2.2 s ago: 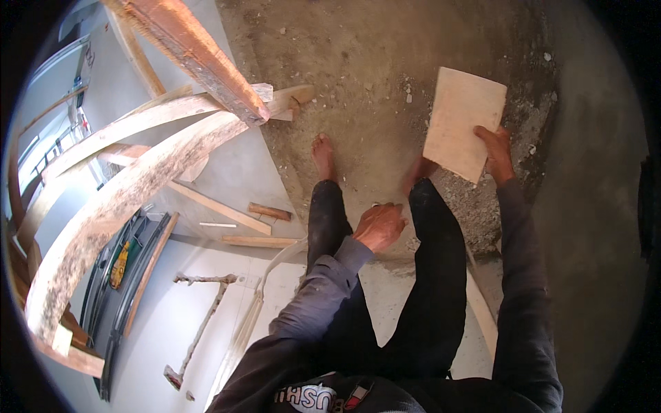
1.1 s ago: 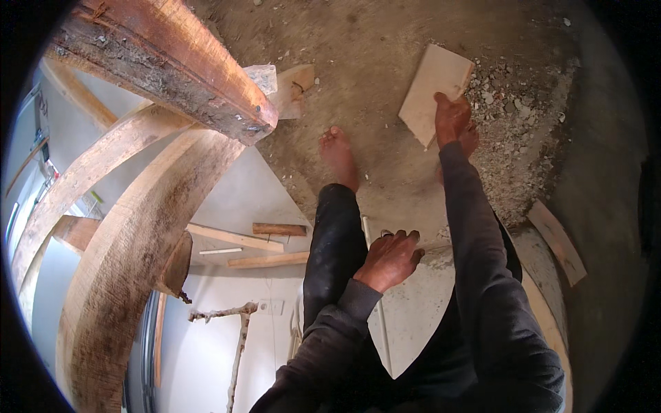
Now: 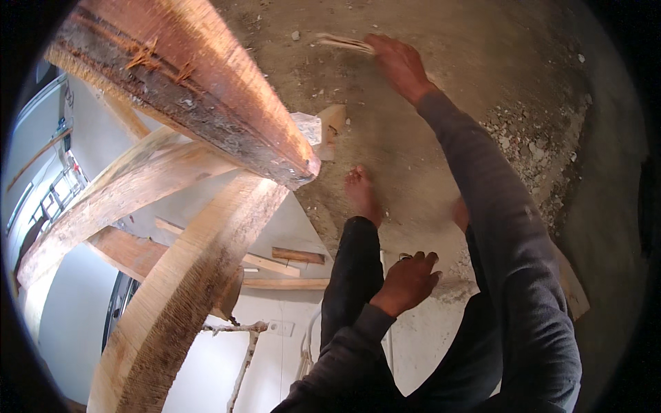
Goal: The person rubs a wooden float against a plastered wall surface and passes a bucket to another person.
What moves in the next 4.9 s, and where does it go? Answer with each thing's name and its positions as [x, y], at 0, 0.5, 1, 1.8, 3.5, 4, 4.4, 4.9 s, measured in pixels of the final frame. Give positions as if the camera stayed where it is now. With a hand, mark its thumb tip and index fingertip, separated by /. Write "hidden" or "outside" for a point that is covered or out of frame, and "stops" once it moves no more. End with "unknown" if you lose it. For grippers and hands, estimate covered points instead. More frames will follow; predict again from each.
small rectangular plywood board: [356, 45] [324, 56] [383, 55] [438, 76] [533, 168] [548, 219] [591, 146] [592, 118]
left hand: [438, 275]/[434, 260] [436, 265]/[432, 245] [435, 265]/[430, 248] [447, 267]/[443, 252] [438, 254]/[433, 242] [545, 299]/[548, 278] [558, 251]/[559, 237] [566, 228]/[564, 212]
right hand: [383, 55]/[371, 38] [324, 72]/[318, 70] [377, 62]/[370, 57] [443, 87]/[430, 78] [544, 181]/[544, 175] [551, 228]/[551, 222] [593, 156]/[596, 154] [590, 125]/[591, 124]

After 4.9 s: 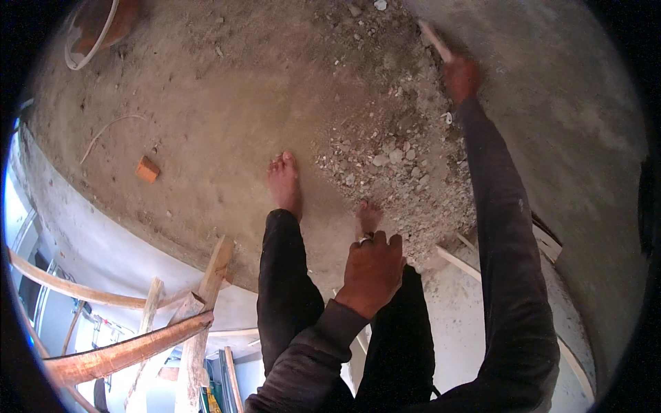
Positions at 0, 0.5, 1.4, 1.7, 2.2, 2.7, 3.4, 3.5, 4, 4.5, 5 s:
small rectangular plywood board: [444, 52] [427, 43] outside [385, 83] [320, 30] [337, 87] [441, 123] [463, 115] [438, 155] [413, 160] [468, 178]
left hand: [402, 262]/[393, 247] [398, 258]/[390, 238] [397, 249]/[388, 226] [394, 248]/[384, 225] [398, 247]/[387, 229] [389, 242]/[379, 216] [386, 258]/[379, 240] [380, 259]/[373, 242] stops
right hand: [445, 64]/[447, 59] [429, 62]/[427, 46] [370, 1]/outside [398, 91]/[377, 77] [330, 34]/[309, 24] [342, 99]/[325, 87] [452, 140]/[450, 123] [463, 130]/[466, 117] [442, 167]/[444, 151] [419, 171]/[420, 154] [462, 184]/[463, 185]

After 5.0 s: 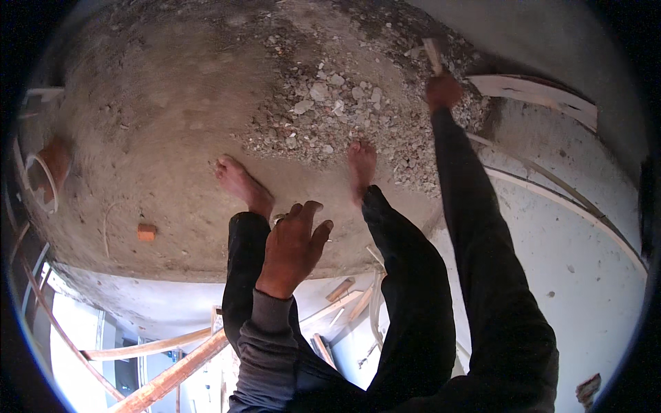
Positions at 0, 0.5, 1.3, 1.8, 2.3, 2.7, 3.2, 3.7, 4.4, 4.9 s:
small rectangular plywood board: [437, 66] [447, 92] [395, 83] [391, 108] [378, 101] [429, 188] [409, 195] [415, 151] [236, 158] [320, 113]
left hand: [328, 226]/[317, 210] [336, 222]/[327, 206] [340, 220]/[331, 206] [335, 220]/[326, 205] [332, 219]/[323, 203] [334, 223]/[325, 208] [338, 223]/[331, 207] [340, 221]/[333, 206] [291, 224]/[282, 210] [283, 224]/[273, 208]
right hand: [433, 76]/[437, 77] [441, 97]/[448, 87] [391, 92]/[396, 79] [407, 108]/[405, 105] [400, 99]/[397, 95] [436, 189]/[439, 188] [352, 151]/[356, 145] [420, 150]/[424, 151] [243, 163]/[247, 157] [330, 109]/[341, 103]

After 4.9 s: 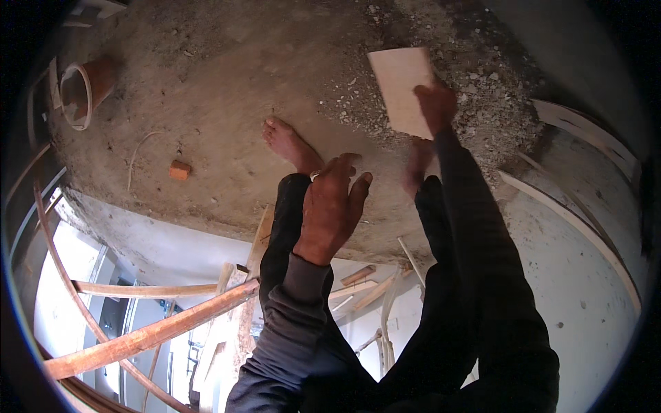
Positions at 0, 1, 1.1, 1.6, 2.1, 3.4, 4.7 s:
small rectangular plywood board: [405, 91] [333, 26] [345, 37] [407, 63] [421, 93] [378, 43] [412, 8]
left hand: [364, 179]/[357, 160] [359, 164]/[347, 147] [359, 165]/[348, 148] [366, 162]/[355, 147] [357, 166]/[345, 151] [356, 169]/[343, 153] [349, 138]/[334, 119]
right hand: [417, 89]/[426, 88] [334, 30]/[317, 25] [346, 46]/[331, 38] [415, 74]/[398, 62] [422, 113]/[408, 102] [384, 59]/[367, 47] [437, 19]/outside

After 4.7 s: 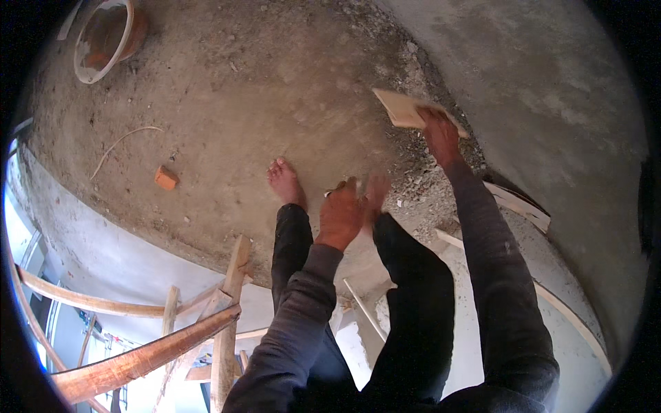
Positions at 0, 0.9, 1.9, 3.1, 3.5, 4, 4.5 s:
small rectangular plywood board: [418, 113] [378, 60] [430, 110] [427, 32] [423, 35] [427, 81] [361, 5]
left hand: [364, 198]/[354, 182] [339, 174]/[329, 163] [332, 166]/[323, 154] [347, 168]/[340, 159] stops
right hand: [431, 125]/[420, 106] [406, 68]/[388, 52] [449, 110]/[439, 98] [436, 50]/[444, 48] [441, 53]/[442, 42] [448, 102]/[444, 92] [382, 21]/[372, 4]

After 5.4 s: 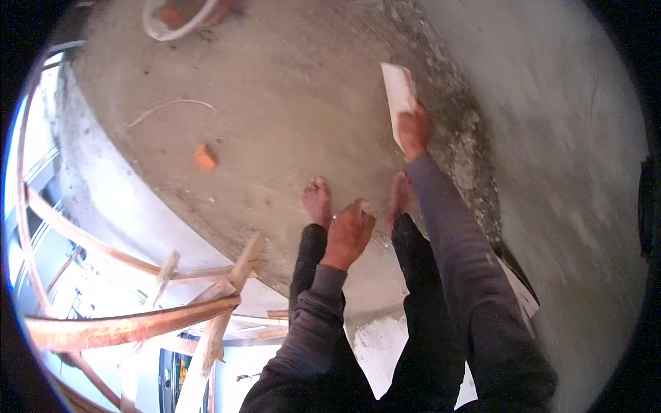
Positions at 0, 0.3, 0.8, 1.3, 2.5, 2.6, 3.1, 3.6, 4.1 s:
small rectangular plywood board: [401, 104] [437, 159] [446, 143] [443, 135] [402, 12] outside outside outside outside
left hand: [373, 218]/[366, 206] [367, 226]/[360, 214] [417, 255]/[409, 233] [386, 223]/[379, 209] [373, 193]/[367, 176] [374, 192]/[367, 174] [376, 186]/[372, 164] [371, 185]/[363, 165] [376, 193]/[370, 172]
right hand: [404, 115]/[408, 107] [456, 160]/[449, 149] [465, 154]/[459, 137] [443, 133]/[449, 131] [400, 23]/[409, 22] [416, 8]/[425, 7] outside outside outside

